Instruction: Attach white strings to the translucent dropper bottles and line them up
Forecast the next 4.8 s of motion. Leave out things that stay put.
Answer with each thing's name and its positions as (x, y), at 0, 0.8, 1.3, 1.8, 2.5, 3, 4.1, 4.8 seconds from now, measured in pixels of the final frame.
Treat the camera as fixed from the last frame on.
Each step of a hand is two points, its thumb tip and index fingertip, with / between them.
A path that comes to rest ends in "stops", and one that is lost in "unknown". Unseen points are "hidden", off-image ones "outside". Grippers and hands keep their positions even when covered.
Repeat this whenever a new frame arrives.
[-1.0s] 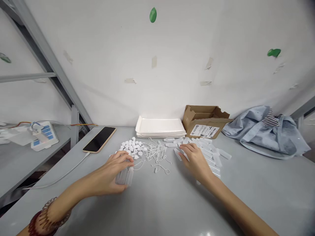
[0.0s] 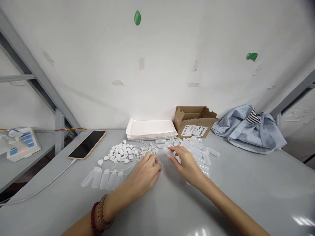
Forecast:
translucent dropper bottle: (168, 152) (159, 165) (160, 170) (157, 169) (158, 173) (140, 174) (134, 186) (126, 181)
white string: (159, 164) (147, 168) (160, 173) (155, 165) (165, 161) (155, 162) (143, 174) (134, 173)
left hand: (158, 169)/(161, 174) (154, 157)/(155, 157) (157, 162)/(154, 171) (155, 163)/(158, 167) (160, 184)/(162, 159) (139, 184)/(144, 163) (134, 197)/(139, 170) (126, 189)/(131, 173)
right hand: (170, 155)/(167, 150) (159, 170)/(157, 165) (158, 173)/(154, 169) (156, 172)/(154, 169) (157, 167)/(158, 169) (158, 169)/(164, 179) (146, 177)/(141, 172) (141, 174)/(140, 176)

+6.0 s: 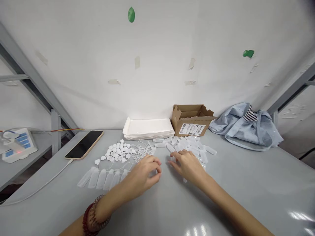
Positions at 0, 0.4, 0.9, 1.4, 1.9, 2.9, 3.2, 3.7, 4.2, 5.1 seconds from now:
translucent dropper bottle: (174, 159) (173, 161) (165, 161) (160, 168) (158, 170) (162, 175) (162, 176) (162, 173) (160, 177) (152, 192)
white string: (158, 170) (162, 164) (158, 166) (160, 164) (159, 155) (167, 157) (166, 157) (161, 154) (157, 160) (151, 170)
left hand: (158, 173)/(161, 178) (155, 164)/(156, 162) (151, 160)/(154, 158) (153, 160)/(155, 160) (157, 167)/(159, 167) (161, 183)/(165, 164) (159, 179)/(163, 164) (163, 183)/(162, 163) (159, 182)/(162, 164) (153, 200)/(152, 179)
right hand: (171, 161)/(171, 158) (174, 163)/(173, 159) (167, 165)/(162, 158) (159, 174)/(155, 166) (156, 176)/(155, 173) (158, 169)/(155, 167) (158, 172)/(156, 168) (162, 165)/(162, 167) (156, 174)/(162, 173) (151, 188)/(154, 183)

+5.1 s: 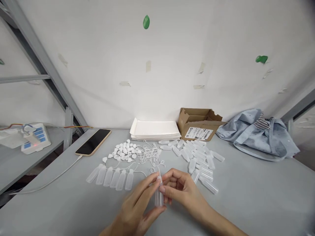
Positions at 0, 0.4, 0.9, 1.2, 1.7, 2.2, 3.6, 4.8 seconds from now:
translucent dropper bottle: (159, 194) (128, 209) (66, 216) (66, 215) (68, 212) (71, 209) stops
translucent dropper bottle: (195, 176) (195, 176) hidden hidden hidden (194, 178) (175, 170) (162, 173)
white string: (158, 171) (125, 178) (88, 186) (89, 186) (88, 187) stops
white string: hidden hidden (154, 176) (154, 176) (154, 176) (161, 177) (173, 157) (158, 166)
left hand: (159, 202)/(160, 181) (123, 220)/(133, 199) (60, 220)/(84, 202) (57, 223)/(85, 203) (109, 180)/(117, 177) (153, 171)/(154, 178) (168, 170)/(170, 168) (161, 168)/(164, 167)
right hand: (159, 189)/(160, 185) (160, 193)/(154, 183) (163, 178)/(160, 177) (162, 176)/(159, 177) (171, 163)/(171, 166) (195, 173)/(191, 172) (171, 173)/(171, 168) (161, 172)/(165, 170)

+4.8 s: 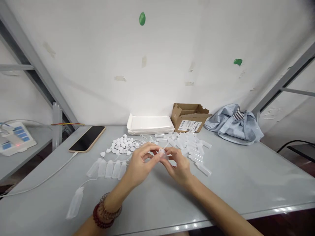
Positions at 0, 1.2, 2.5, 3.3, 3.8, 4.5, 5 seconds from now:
translucent dropper bottle: (164, 155) (159, 145) (145, 152) (94, 209) (94, 205) (87, 202) (88, 201)
white string: (159, 150) (154, 137) hidden (102, 193) (104, 190) (105, 187) (105, 187)
left hand: (162, 152)/(164, 152) (156, 148)/(152, 132) (142, 162)/(150, 145) (97, 222)/(99, 187) (91, 215)/(97, 191) (86, 210)/(93, 188) (144, 159)/(146, 154)
right hand: (162, 157)/(165, 154) (160, 152)/(160, 142) (145, 155)/(143, 146) (109, 195)/(97, 196) (109, 194)/(104, 204) (131, 180)/(123, 186) (188, 152)/(182, 149)

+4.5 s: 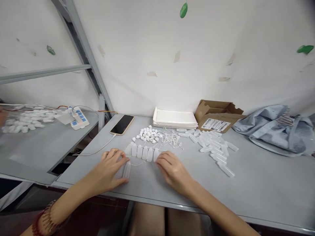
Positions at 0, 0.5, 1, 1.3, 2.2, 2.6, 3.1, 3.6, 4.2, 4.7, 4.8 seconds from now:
translucent dropper bottle: hidden (208, 149) (206, 147) (201, 141) (195, 144) (197, 144) (186, 157) (139, 175) stops
white string: hidden hidden (183, 144) (191, 141) (192, 134) (194, 135) (189, 148) (147, 166) (147, 165) (143, 166) (143, 166)
left hand: (126, 176)/(130, 163) (171, 149)/(172, 145) (185, 143)/(186, 147) (197, 142)/(195, 143) (192, 137)/(196, 145) (198, 151)/(199, 136) (184, 161)/(188, 148) (139, 186)/(145, 166) (139, 188)/(144, 164) (137, 189)/(143, 167) (136, 186)/(142, 168)
right hand: (160, 163)/(153, 166) (211, 151)/(204, 147) (212, 150)/(205, 147) (204, 144)/(199, 139) (197, 145)/(193, 138) (201, 144)/(195, 141) (193, 156)/(184, 151) (186, 154)/(182, 153) (148, 173)/(144, 165) (148, 169)/(146, 172) (148, 169)/(146, 172)

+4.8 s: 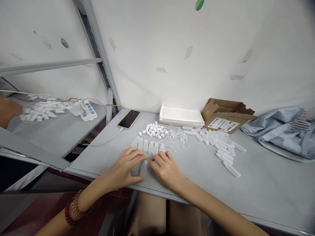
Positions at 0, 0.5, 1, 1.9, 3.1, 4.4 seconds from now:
translucent dropper bottle: hidden hidden hidden hidden (225, 152) (202, 149)
white string: hidden hidden hidden (186, 142) (194, 137) (191, 150)
left hand: (142, 178)/(148, 161) (139, 176)/(145, 159) (138, 177)/(148, 155) (183, 147)/(185, 150) (196, 134)/(193, 135) (201, 145)/(199, 148)
right hand: (154, 163)/(152, 165) (151, 163)/(151, 164) (185, 145)/(182, 145) (219, 148)/(214, 147) (226, 154)/(226, 153) (199, 152)/(195, 141)

